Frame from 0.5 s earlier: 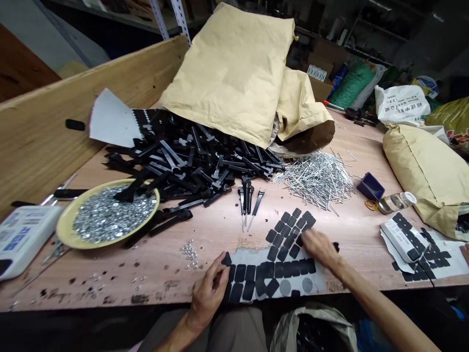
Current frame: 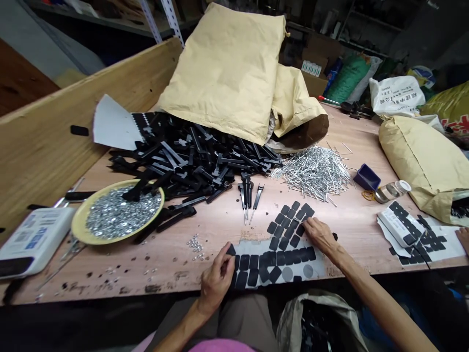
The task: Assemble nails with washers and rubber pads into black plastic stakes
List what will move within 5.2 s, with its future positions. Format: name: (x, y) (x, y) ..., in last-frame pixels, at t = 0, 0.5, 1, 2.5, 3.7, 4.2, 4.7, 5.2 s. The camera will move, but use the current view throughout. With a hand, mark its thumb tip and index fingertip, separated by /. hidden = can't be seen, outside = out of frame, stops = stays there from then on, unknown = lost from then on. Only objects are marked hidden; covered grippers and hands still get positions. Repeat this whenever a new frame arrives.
black plastic stake with nail: (256, 200) (256, 200) (256, 193) (168, 255) (197, 258) (197, 269) (198, 272) (208, 262)
left hand: (232, 257)/(232, 243) (232, 258)/(233, 244) (228, 254)/(236, 240) (171, 254)/(192, 240) (205, 265)/(223, 245) (209, 269)/(224, 265) (213, 271)/(229, 265) (213, 267)/(230, 254)
right hand: (307, 224)/(305, 229) (324, 286)/(321, 279) (258, 208)/(255, 213) (192, 225)/(199, 221) (215, 250)/(213, 248) (207, 266)/(211, 266) (214, 269)/(213, 269) (220, 262)/(218, 260)

